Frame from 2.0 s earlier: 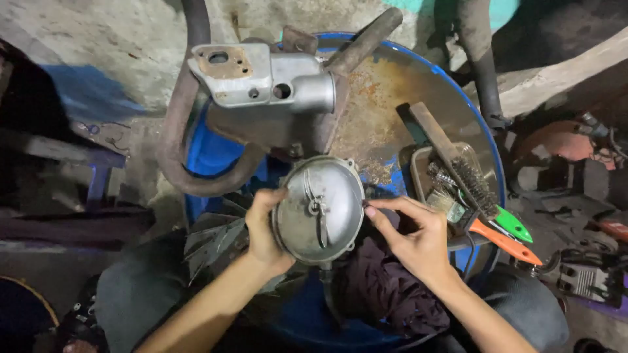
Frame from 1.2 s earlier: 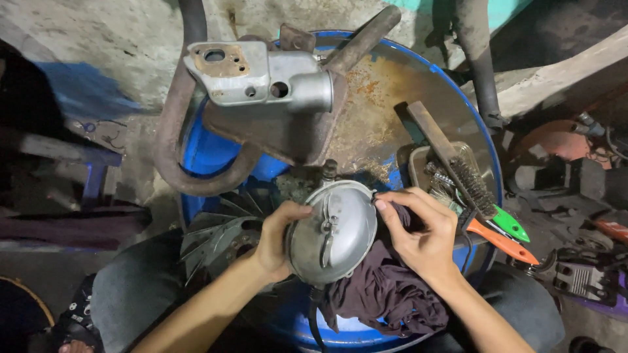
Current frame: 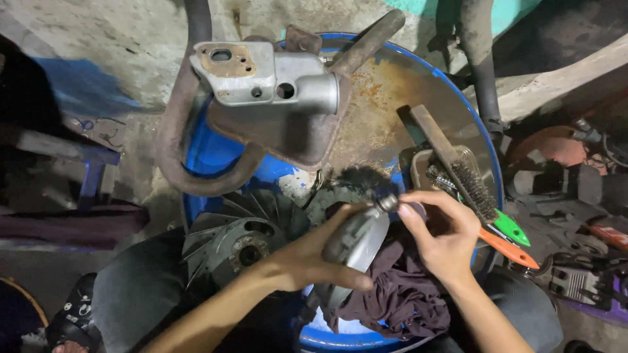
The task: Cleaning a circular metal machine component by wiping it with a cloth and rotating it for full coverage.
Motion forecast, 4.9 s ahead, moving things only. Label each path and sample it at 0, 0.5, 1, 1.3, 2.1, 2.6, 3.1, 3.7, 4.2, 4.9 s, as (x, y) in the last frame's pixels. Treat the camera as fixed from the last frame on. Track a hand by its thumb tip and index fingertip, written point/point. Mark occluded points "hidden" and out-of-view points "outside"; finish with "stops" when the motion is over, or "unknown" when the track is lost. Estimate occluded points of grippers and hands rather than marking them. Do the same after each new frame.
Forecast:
round silver metal housing with hose: (351, 255) (355, 249) (356, 248) (355, 248) (353, 267) (349, 269) (349, 271) (346, 268) (349, 285) (353, 295)
dark purple cloth: (394, 286) (396, 282) (398, 283) (399, 283) (402, 283) (399, 283) (401, 283) (399, 279) (401, 292) (404, 298)
left hand: (365, 283)/(377, 208) (381, 295)/(371, 216) (385, 291)/(363, 210) (383, 283)/(362, 212) (368, 282)/(383, 234) (371, 281)/(379, 236) (373, 283)/(375, 241) (370, 280)/(373, 235) (368, 297)/(381, 257) (358, 305)/(382, 264)
right hand: (403, 207)/(404, 200) (389, 215)/(396, 213) (381, 218)/(392, 218) (383, 213)/(387, 215) (414, 211)/(432, 204) (404, 227)/(427, 214) (406, 224)/(402, 214) (417, 228)/(401, 213) (400, 248)/(400, 242) (404, 232)/(422, 257)

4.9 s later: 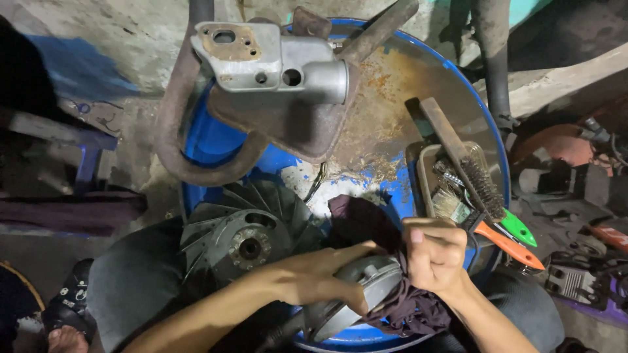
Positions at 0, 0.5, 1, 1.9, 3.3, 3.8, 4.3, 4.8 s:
round silver metal housing with hose: (357, 294) (349, 275) (349, 274) (351, 269) (349, 263) (349, 262) (353, 260) (357, 263)
dark purple cloth: (412, 300) (404, 282) (403, 286) (405, 279) (396, 287) stops
left hand: (364, 306)/(387, 262) (363, 270)/(382, 237) (363, 265)/(378, 238) (371, 281)/(379, 240) (368, 264)/(377, 224) (365, 259)/(375, 220) (369, 280)/(369, 230) (369, 296)/(368, 237)
right hand: (414, 231)/(432, 258) (397, 223)/(397, 221) (390, 233)/(384, 221) (441, 210)/(437, 209) (393, 222)/(419, 225) (389, 223)/(392, 220) (388, 218)/(405, 218) (381, 218)/(383, 212)

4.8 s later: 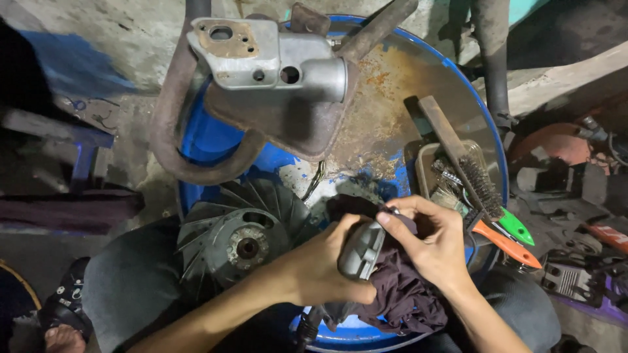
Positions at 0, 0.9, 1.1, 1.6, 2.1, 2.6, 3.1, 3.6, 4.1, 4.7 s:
round silver metal housing with hose: (358, 263) (372, 273) (373, 275) (371, 274) (370, 272) (370, 271) (361, 269) (364, 266) (358, 247) (363, 275)
dark purple cloth: (400, 288) (413, 290) (416, 292) (416, 284) (417, 283) (416, 283) (410, 276) (428, 287) (435, 277) (440, 305)
left hand: (370, 295)/(368, 236) (386, 313)/(381, 238) (386, 318)/(380, 239) (383, 316)/(378, 238) (381, 316)/(377, 234) (383, 313)/(378, 229) (372, 287)/(383, 244) (342, 240)/(362, 240) (322, 218)/(338, 223) (334, 238)/(361, 249)
right hand: (381, 217)/(384, 211) (383, 215)/(405, 234) (384, 215)/(406, 235) (377, 220)/(407, 225) (378, 218)/(406, 225) (383, 207)/(398, 216) (418, 182)/(423, 193) (437, 198)/(453, 180) (503, 176)/(527, 178) (415, 228)/(428, 225)

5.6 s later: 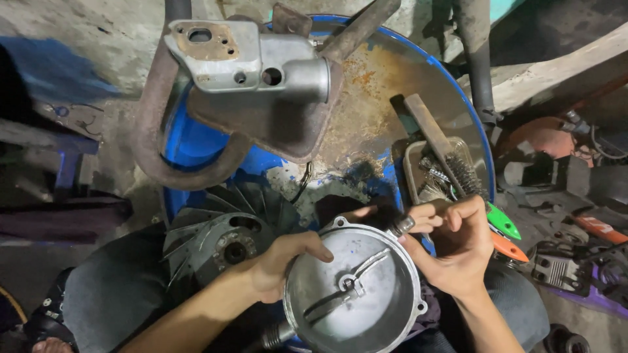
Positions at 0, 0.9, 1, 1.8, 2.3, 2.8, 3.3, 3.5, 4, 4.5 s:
round silver metal housing with hose: (351, 288) (350, 288) (350, 286) (347, 276) (350, 279) (350, 281) (326, 246) (300, 220) (293, 214) (312, 223)
dark purple cloth: (428, 306) (427, 307) (426, 307) (420, 302) (421, 306) (421, 310) (410, 294) (392, 286) (381, 269) (406, 289)
left hand: (327, 252)/(366, 224) (325, 250)/(354, 270) (325, 250)/(355, 266) (322, 247)/(344, 252) (323, 238)/(344, 253) (326, 242)/(350, 256) (270, 218)/(290, 224) (248, 186)/(298, 178) (237, 184)/(283, 175) (266, 195)/(269, 204)
right hand: (401, 237)/(451, 229) (407, 242)/(465, 246) (409, 239)/(466, 248) (394, 220)/(401, 193) (400, 241)/(405, 214) (400, 235)/(402, 222) (409, 201)/(411, 199) (399, 246)/(406, 223) (361, 320)/(354, 318) (465, 272)/(476, 270)

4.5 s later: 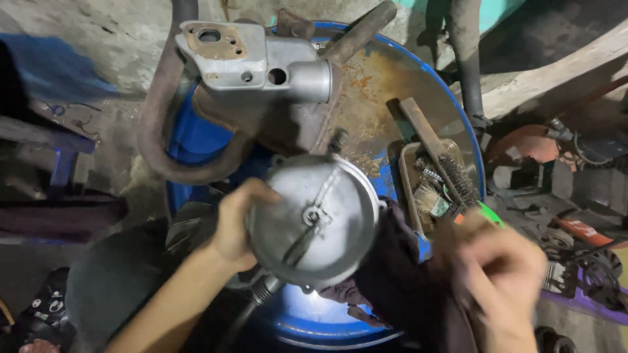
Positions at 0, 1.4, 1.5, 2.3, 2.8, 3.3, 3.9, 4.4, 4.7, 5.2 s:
round silver metal housing with hose: (314, 220) (329, 218) (327, 216) (337, 223) (328, 210) (330, 209) (330, 208) (330, 211) (339, 219) (334, 216)
dark purple cloth: (404, 280) (374, 279) (371, 281) (370, 282) (375, 265) (373, 266) (365, 268) (367, 265) (369, 271) (361, 272)
left hand: (270, 192)/(273, 201) (309, 178)/(346, 188) (308, 174)/(347, 186) (333, 219)/(350, 227) (324, 240)/(340, 165) (321, 235)/(344, 161) (330, 223)/(344, 160) (326, 226)/(346, 165) (330, 229)/(345, 176) (325, 224)/(340, 192)
right hand: (460, 263)/(470, 262) (349, 212)/(341, 201) (350, 216)/(347, 206) (355, 205)/(349, 190) (330, 240)/(323, 230) (332, 234)/(329, 226) (333, 231)/(341, 235) (326, 249)/(318, 243) (356, 209)/(359, 197) (341, 223)/(338, 216)

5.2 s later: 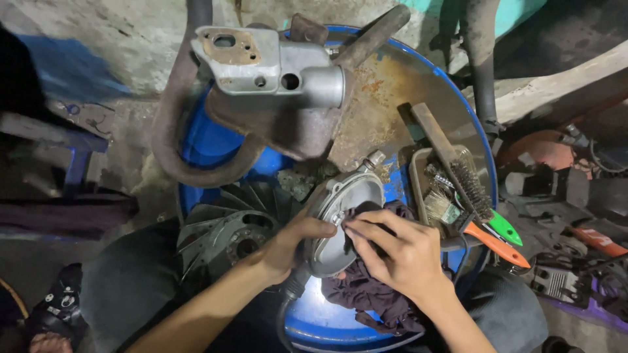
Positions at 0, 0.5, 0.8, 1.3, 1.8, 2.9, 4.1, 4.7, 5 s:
round silver metal housing with hose: (343, 224) (349, 227) (339, 219) (345, 225) (343, 224) (346, 226) (343, 222) (342, 220) (328, 210)
dark purple cloth: (371, 282) (373, 280) (378, 275) (377, 281) (378, 278) (395, 262) (391, 270) (373, 285) (376, 260)
left hand: (335, 232)/(349, 199) (342, 246)/(357, 180) (334, 244)/(350, 172) (336, 240)/(350, 180) (337, 239)/(348, 177) (336, 223)/(330, 241) (323, 217)/(333, 241) (330, 233)/(342, 178) (320, 237)/(331, 158)
right hand: (351, 232)/(348, 224) (363, 221)/(360, 211) (341, 258)/(336, 245) (365, 232)/(356, 223) (344, 243)/(347, 230) (325, 269)/(323, 260) (334, 268)/(326, 258) (372, 225)/(368, 210) (345, 252)/(340, 246)

